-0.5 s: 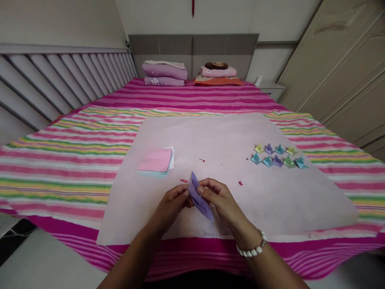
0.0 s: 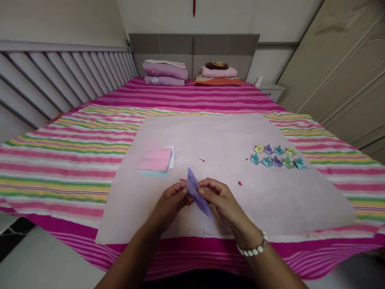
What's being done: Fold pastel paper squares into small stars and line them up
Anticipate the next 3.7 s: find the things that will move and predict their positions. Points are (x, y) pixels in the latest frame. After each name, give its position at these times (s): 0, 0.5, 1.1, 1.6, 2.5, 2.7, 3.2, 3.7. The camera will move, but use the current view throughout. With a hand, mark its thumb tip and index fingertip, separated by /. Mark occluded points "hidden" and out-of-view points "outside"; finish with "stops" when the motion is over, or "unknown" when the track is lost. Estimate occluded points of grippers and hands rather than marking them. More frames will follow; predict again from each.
left hand: (190, 188)/(193, 190) (193, 194)/(194, 189) (189, 191)/(192, 190) (189, 190)/(191, 189) (188, 191)/(191, 191) (188, 192)/(193, 189) (198, 193)/(193, 181) (191, 195)/(188, 178)
right hand: (198, 189)/(197, 188) (198, 193)/(197, 190) (198, 196)/(196, 192) (199, 198)/(197, 192) (199, 198)/(198, 194) (198, 200)/(196, 194) (194, 193)/(193, 195) (197, 193)/(191, 190)

